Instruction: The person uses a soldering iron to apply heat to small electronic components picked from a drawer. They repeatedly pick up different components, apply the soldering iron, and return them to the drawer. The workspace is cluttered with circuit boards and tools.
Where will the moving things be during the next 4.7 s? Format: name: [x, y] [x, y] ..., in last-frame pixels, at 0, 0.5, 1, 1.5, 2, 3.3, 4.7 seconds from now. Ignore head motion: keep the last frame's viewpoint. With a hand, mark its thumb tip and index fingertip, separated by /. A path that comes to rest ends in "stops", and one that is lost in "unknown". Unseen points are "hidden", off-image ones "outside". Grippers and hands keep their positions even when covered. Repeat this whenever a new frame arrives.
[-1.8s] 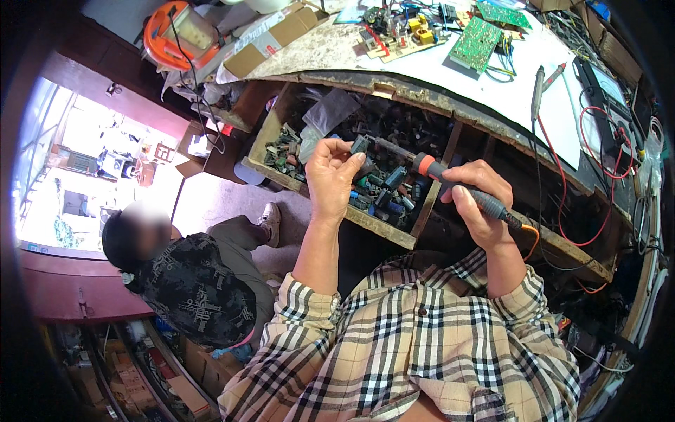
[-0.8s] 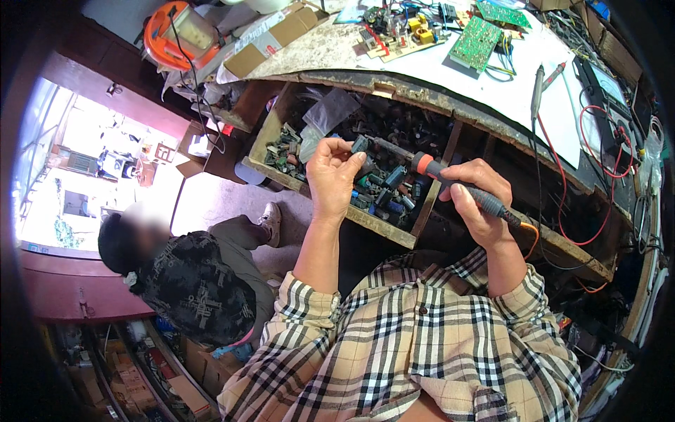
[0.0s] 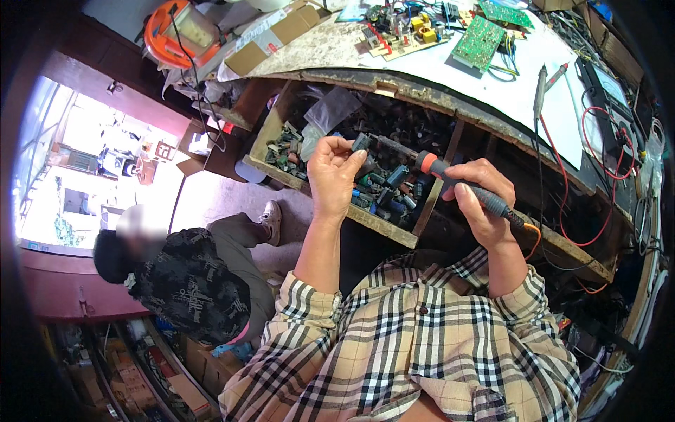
right hand: [455, 189]/[448, 173] [456, 191]/[446, 174] [454, 194]/[446, 176] [449, 202]/[440, 185] stops

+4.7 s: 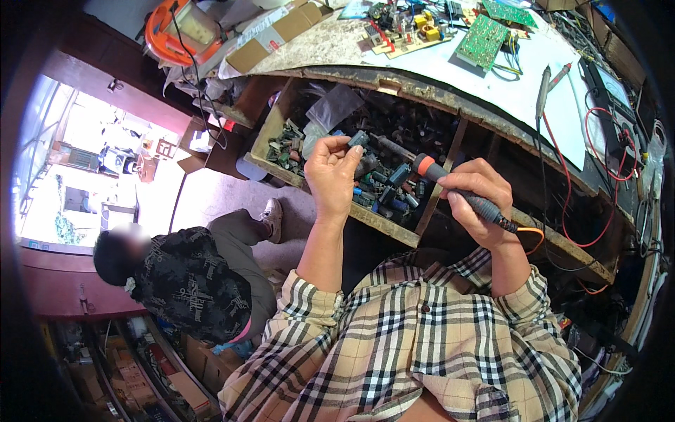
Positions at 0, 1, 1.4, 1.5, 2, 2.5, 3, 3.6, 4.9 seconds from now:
gray and orange soldering iron: [436, 172] [434, 171] [433, 171] [432, 172] [429, 179] [432, 173] [437, 173] [437, 169] [479, 157]
right hand: [451, 199]/[442, 181] [450, 199]/[441, 181] [448, 198]/[440, 182] [447, 200]/[439, 184] [446, 205]/[436, 190] [448, 201]/[442, 183] [456, 197]/[447, 181] [457, 193]/[449, 176] [501, 172]/[490, 157]

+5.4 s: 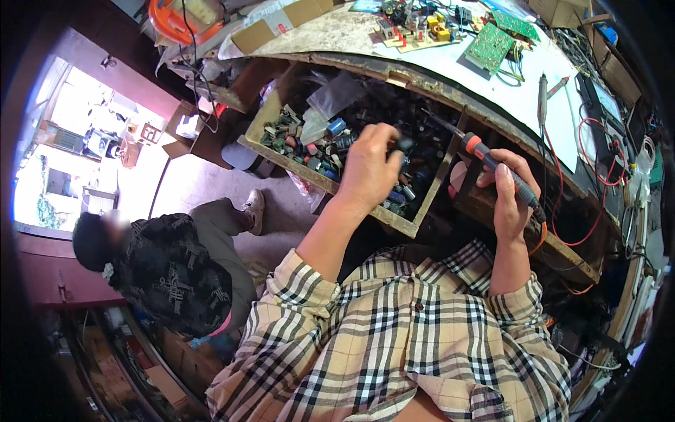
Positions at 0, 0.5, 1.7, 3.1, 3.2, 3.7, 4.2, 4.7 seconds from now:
gray and orange soldering iron: [480, 151] [482, 151] [472, 156] [447, 167] stops
dark brown cylindrical capacitor: hidden hidden [364, 122] [369, 137] stops
left hand: [395, 151]/[391, 136] [382, 116]/[392, 105] [360, 120]/[364, 109] [372, 144]/[366, 132] stops
right hand: [500, 166]/[491, 152] [496, 166]/[489, 153] [492, 170]/[482, 157] [468, 188]/[458, 171] stops

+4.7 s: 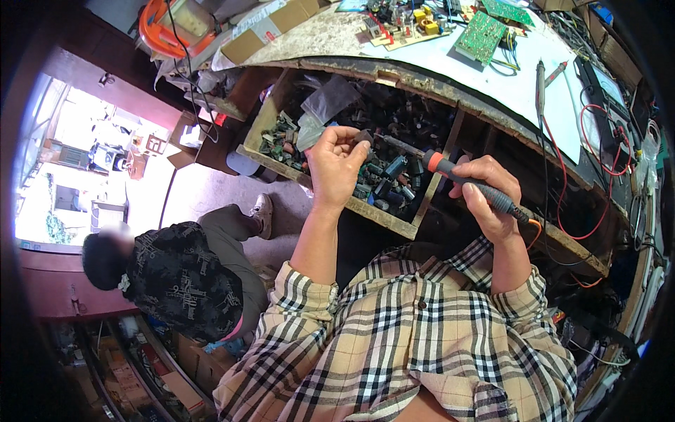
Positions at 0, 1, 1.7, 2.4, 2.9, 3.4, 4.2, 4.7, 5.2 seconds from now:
right hand: [465, 189]/[456, 172] [466, 188]/[457, 172] [464, 192]/[455, 174] [457, 202]/[446, 185] [459, 199]/[449, 183] [462, 195]/[451, 178] [472, 187]/[461, 172] [470, 179]/[460, 165] [463, 183]/[455, 169]

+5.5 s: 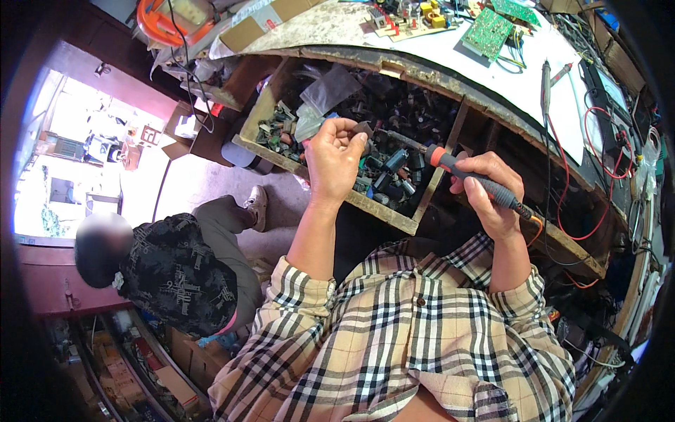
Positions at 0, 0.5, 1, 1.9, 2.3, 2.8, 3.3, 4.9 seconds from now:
gray and orange soldering iron: [446, 161] [449, 157] [453, 155] [440, 165] [440, 165] [444, 160] [454, 153] [466, 139]
left hand: [363, 134]/[357, 126] [371, 139]/[364, 128] [372, 139]/[364, 130] [363, 134]/[357, 127] [354, 130]/[348, 123] [362, 134]/[356, 125] [368, 138]/[361, 129] [380, 142]/[375, 137]
right hand: [465, 181]/[458, 166] [472, 173]/[463, 159] [476, 170]/[465, 157] [458, 192]/[450, 175] [457, 194]/[448, 178] [463, 179]/[456, 163] [479, 166]/[469, 152] [484, 155]/[478, 140]

